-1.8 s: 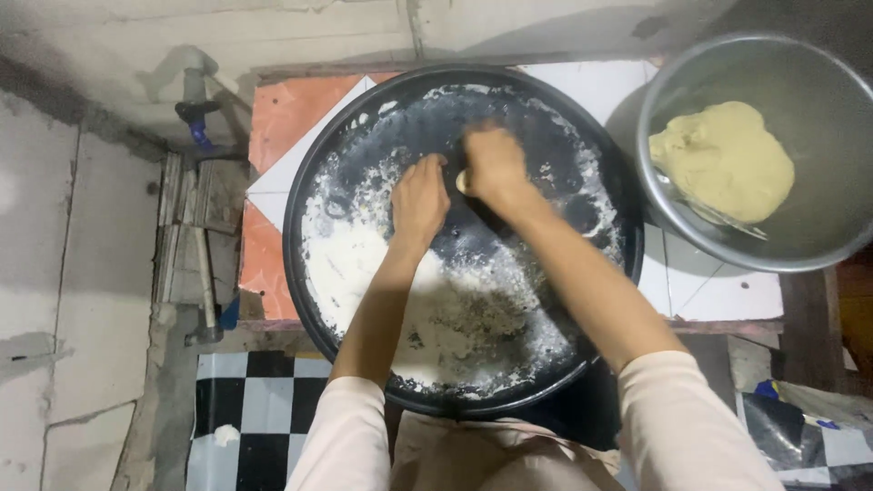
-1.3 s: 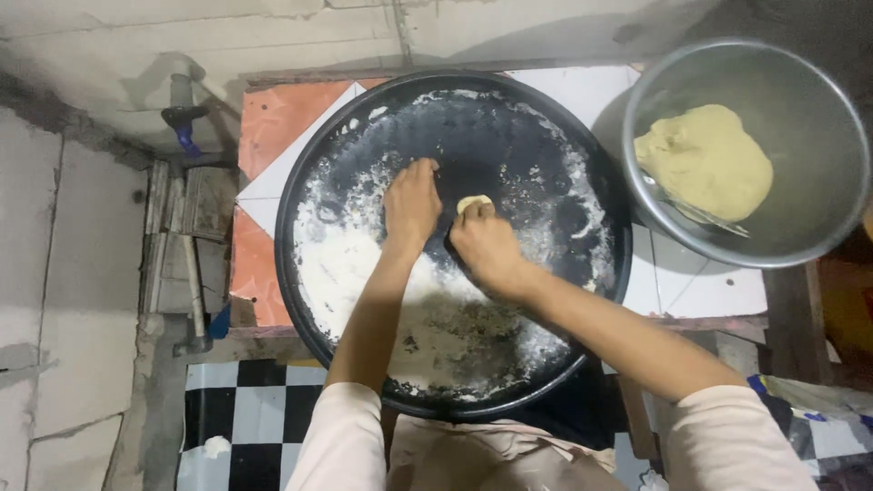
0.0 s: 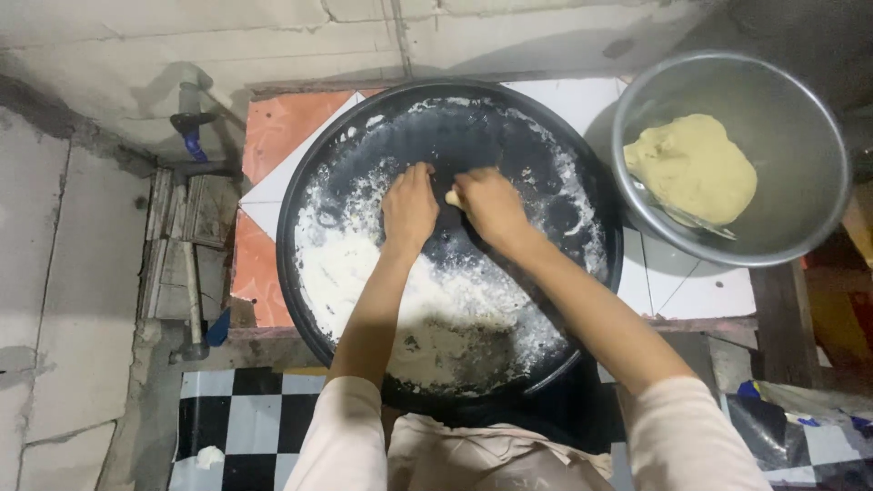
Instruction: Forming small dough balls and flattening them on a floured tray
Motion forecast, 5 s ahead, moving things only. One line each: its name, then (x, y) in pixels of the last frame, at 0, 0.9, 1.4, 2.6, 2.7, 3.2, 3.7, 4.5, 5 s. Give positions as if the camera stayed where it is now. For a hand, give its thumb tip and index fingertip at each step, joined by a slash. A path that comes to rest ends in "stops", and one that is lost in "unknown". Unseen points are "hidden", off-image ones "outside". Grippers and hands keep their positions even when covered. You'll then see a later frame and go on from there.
small pale yellow dough piece: (456, 198) (461, 182) (462, 195) (464, 193) (474, 205) (469, 203) (465, 203) (459, 188) (455, 179)
right hand: (458, 192)/(462, 191) (448, 207)/(447, 192) (460, 199)/(467, 158) (480, 220)/(463, 206) (478, 224)/(478, 219) (458, 179)/(459, 170) (474, 213)/(477, 179) (466, 210)/(467, 195) (474, 199)/(462, 185)

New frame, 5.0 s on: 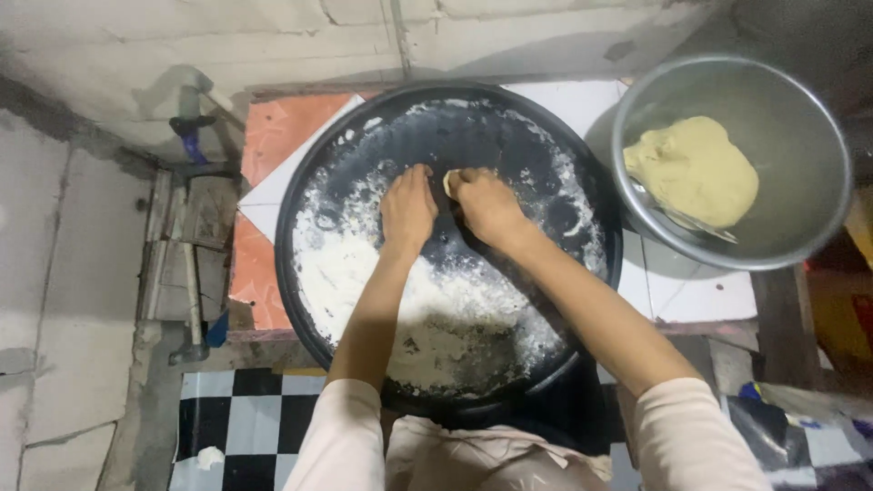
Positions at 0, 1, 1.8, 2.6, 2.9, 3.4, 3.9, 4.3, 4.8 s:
small pale yellow dough piece: (452, 183) (465, 210) (462, 206) (467, 209) (453, 204) (463, 190) (450, 194) (464, 197) (448, 203)
left hand: (425, 179)/(428, 176) (424, 177)/(429, 175) (421, 181)/(425, 174) (420, 179)/(426, 173) (422, 177)/(426, 174) (419, 179)/(424, 175) (421, 177)/(425, 175) (477, 215)/(462, 180) (450, 223)/(457, 215)
right hand: (471, 203)/(459, 189) (465, 230)/(463, 228) (476, 228)/(470, 215) (477, 225)/(476, 208) (467, 195)/(468, 174) (474, 218)/(470, 209) (461, 189)/(463, 175) (572, 236)/(566, 227) (593, 240)/(598, 242)

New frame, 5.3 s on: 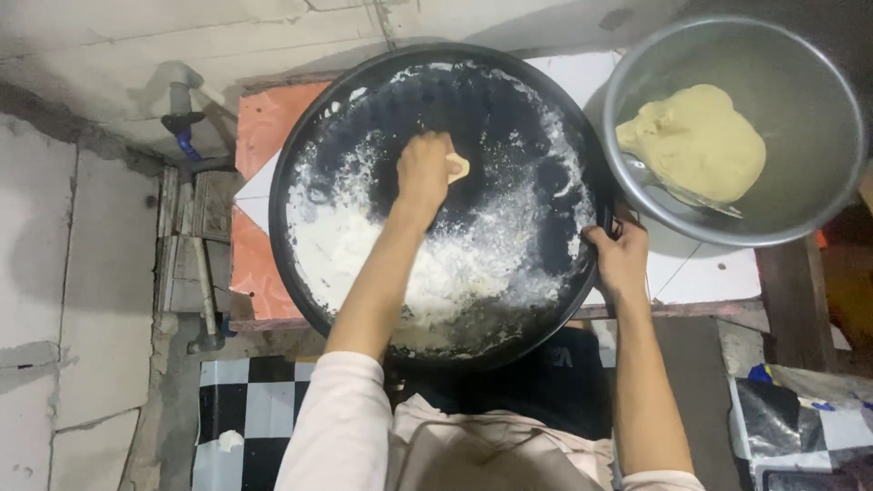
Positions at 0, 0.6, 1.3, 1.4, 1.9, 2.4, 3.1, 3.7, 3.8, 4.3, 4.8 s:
small pale yellow dough piece: (456, 166) (453, 183) (455, 188) (457, 179) (451, 191) (460, 180) (469, 168) (459, 203) (454, 199) (453, 190) (443, 188)
large round black floured tray: (441, 210) (433, 237) (434, 227) (434, 228) (432, 231) (433, 229) (431, 217) stops
left hand: (459, 169)/(446, 157) (437, 170)/(438, 135) (447, 196)/(444, 146) (451, 179)/(445, 129) (451, 208)/(448, 207) (452, 183)/(457, 170) (469, 167)/(463, 159) (448, 213)/(456, 175) (455, 204)/(447, 145) (448, 207)/(451, 190) (445, 188)/(431, 131)
right hand: (583, 229)/(584, 233) (582, 232)/(583, 220) (579, 233)/(582, 224) (577, 231)/(580, 224) (575, 229)/(578, 225) (580, 234)/(584, 218) (580, 234)/(584, 220) (577, 236)/(589, 209) (578, 236)/(586, 216) (576, 231)/(577, 227) (573, 235)/(579, 227)

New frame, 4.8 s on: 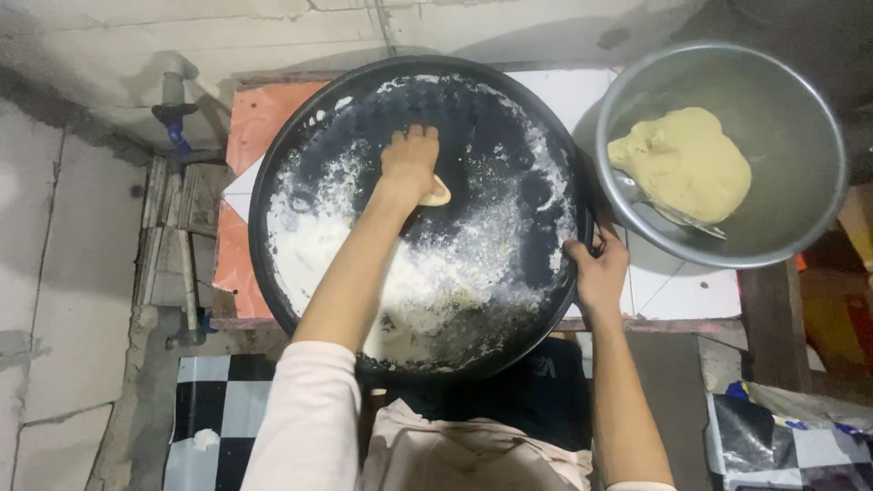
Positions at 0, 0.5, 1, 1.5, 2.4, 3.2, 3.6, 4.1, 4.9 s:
small pale yellow dough piece: (436, 192) (446, 191) (449, 180) (436, 186) (443, 179) (442, 177) (427, 193) (436, 186) (445, 171)
left hand: (438, 193)/(428, 136) (439, 202)/(437, 199) (445, 180)/(444, 176) (432, 184)/(425, 128) (431, 163)/(436, 158) (443, 173)/(433, 153) (423, 211)/(420, 203) (444, 179)/(431, 174) (442, 169)/(434, 159)

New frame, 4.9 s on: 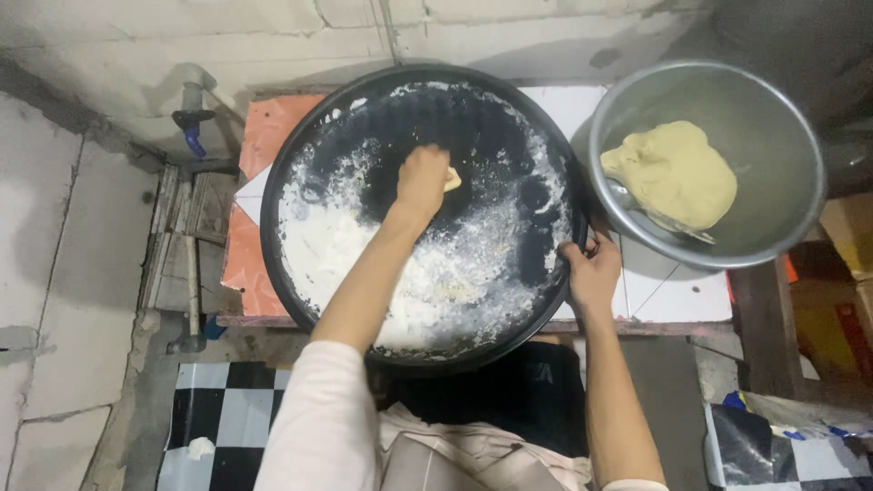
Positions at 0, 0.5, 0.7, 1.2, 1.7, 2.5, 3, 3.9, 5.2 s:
small pale yellow dough piece: (450, 179) (451, 197) (455, 185) (458, 193) (448, 182) (437, 186) (442, 182) (455, 181) (436, 189)
left hand: (447, 177)/(440, 167) (454, 201)/(443, 157) (455, 179)/(447, 165) (451, 199)/(446, 180) (435, 199)/(447, 180) (451, 193)/(429, 188) (442, 185)/(434, 160) (456, 175)/(447, 170) (437, 193)/(420, 162)
right hand: (560, 244)/(565, 239) (559, 239)/(565, 236) (560, 245)/(562, 242) (562, 243)/(565, 238) (559, 243)/(561, 239) (561, 247)/(569, 230) (560, 246)/(566, 241) (560, 248)/(566, 234) (556, 244)/(572, 215)

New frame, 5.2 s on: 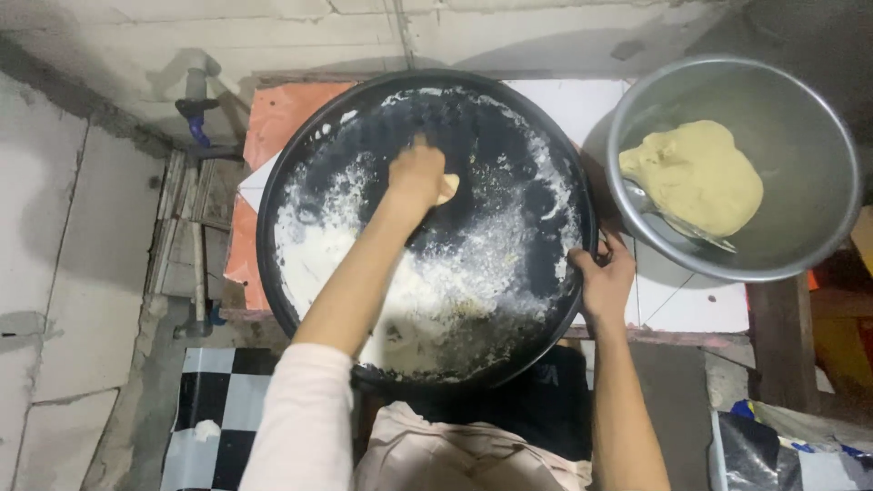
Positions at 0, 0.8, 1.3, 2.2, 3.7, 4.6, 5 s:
left hand: (447, 193)/(430, 160) (447, 187)/(439, 139) (438, 218)/(435, 213) (452, 209)/(448, 192) (440, 217)/(442, 190) (455, 206)/(455, 208) (465, 177)/(456, 175)
right hand: (572, 254)/(589, 224) (571, 256)/(585, 229) (569, 254)/(590, 222) (575, 259)/(603, 225) stops

